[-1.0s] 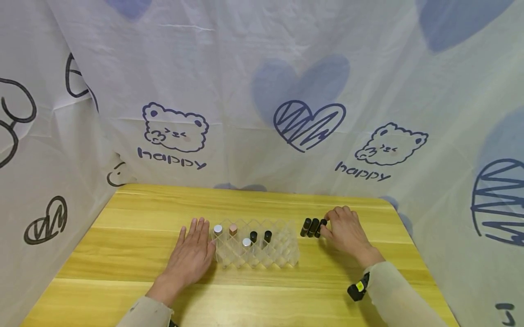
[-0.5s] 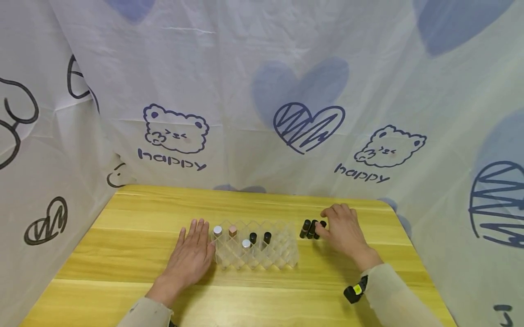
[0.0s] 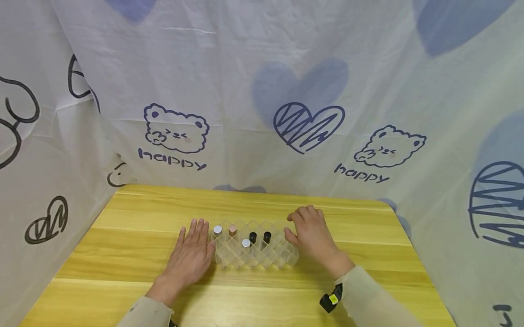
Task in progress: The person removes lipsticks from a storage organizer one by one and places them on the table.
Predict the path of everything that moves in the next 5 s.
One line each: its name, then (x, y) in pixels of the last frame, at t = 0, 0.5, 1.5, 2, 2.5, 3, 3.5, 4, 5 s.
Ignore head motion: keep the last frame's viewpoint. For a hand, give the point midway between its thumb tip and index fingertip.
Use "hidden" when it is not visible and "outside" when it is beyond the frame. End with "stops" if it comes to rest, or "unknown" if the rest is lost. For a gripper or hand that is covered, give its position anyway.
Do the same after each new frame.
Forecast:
black lipstick tube: (266, 240) (266, 240) (266, 235) (267, 235) (266, 233) (268, 229) (281, 224) (299, 227) (333, 233)
right hand: (285, 221) (268, 230) (267, 230) (268, 229) (267, 227) (270, 223) (283, 218) (301, 220) (333, 225)

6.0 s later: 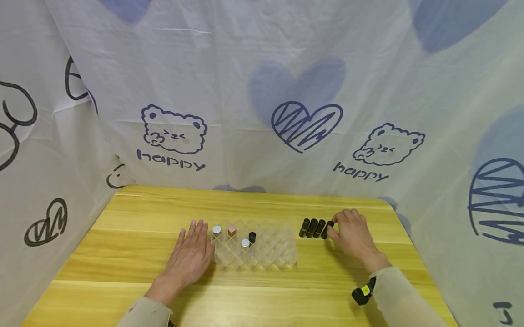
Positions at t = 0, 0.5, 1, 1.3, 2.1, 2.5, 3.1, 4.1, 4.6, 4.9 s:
right hand: (326, 222) (326, 221) (325, 221) (326, 219) (298, 217) (267, 225) (253, 229) stops

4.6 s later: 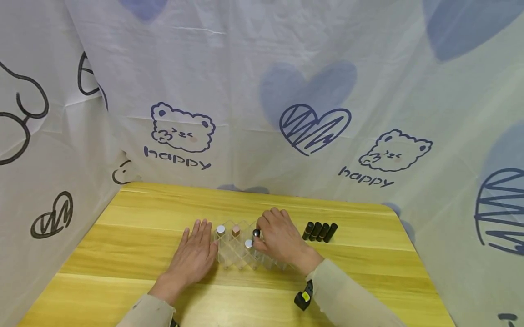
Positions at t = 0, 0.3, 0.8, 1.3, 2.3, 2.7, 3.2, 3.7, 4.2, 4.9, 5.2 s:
black lipstick tube: (256, 235) (256, 235) (259, 231) (273, 229) (308, 232) (326, 236) (341, 237) (342, 235) stops
right hand: (258, 231) (258, 229) (261, 226) (274, 223) (309, 226) (325, 228) (339, 229) (340, 228) stops

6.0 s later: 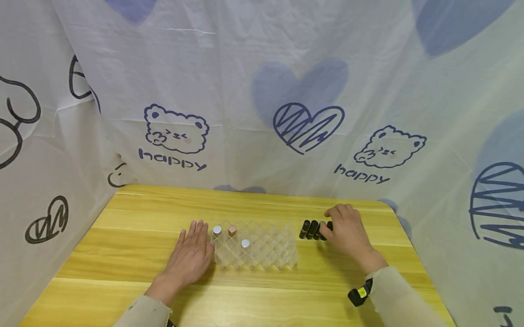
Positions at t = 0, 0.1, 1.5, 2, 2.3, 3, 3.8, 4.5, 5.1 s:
silver-capped orange lipstick: (246, 246) (246, 246) (245, 245) (245, 245) (245, 244) (244, 243) (245, 236) (260, 228) (287, 228)
right hand: (319, 217) (310, 217) (249, 239) (248, 240) (247, 240) (247, 237) (248, 231) (262, 225) (289, 226)

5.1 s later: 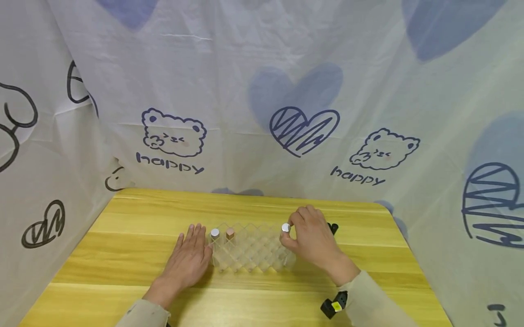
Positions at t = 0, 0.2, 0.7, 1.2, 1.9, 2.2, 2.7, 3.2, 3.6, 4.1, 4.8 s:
silver-capped orange lipstick: (285, 230) (293, 230) (313, 235) (338, 237) stops
right hand: (286, 227) (293, 228) (312, 233) (335, 234) (340, 230) (338, 228) (338, 228) (339, 227) (339, 227) (339, 223) (292, 217)

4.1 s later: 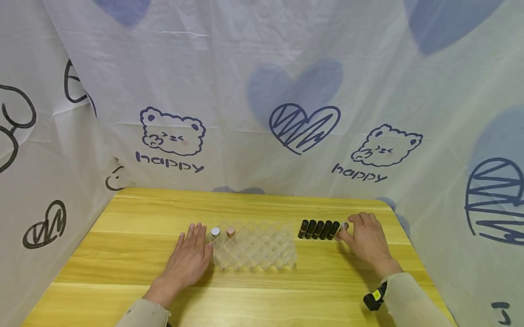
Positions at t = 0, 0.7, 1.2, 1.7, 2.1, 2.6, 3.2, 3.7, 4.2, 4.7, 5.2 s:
rose-gold-capped lipstick: (230, 233) (230, 233) (230, 233) (230, 233) (230, 233) (230, 230) (229, 226) (232, 223) (246, 225) (257, 228) (273, 229)
right hand: (341, 221) (293, 215) (245, 222) (232, 227) (232, 227) (231, 226) (232, 223) (234, 219) (248, 223) (259, 225) (273, 226)

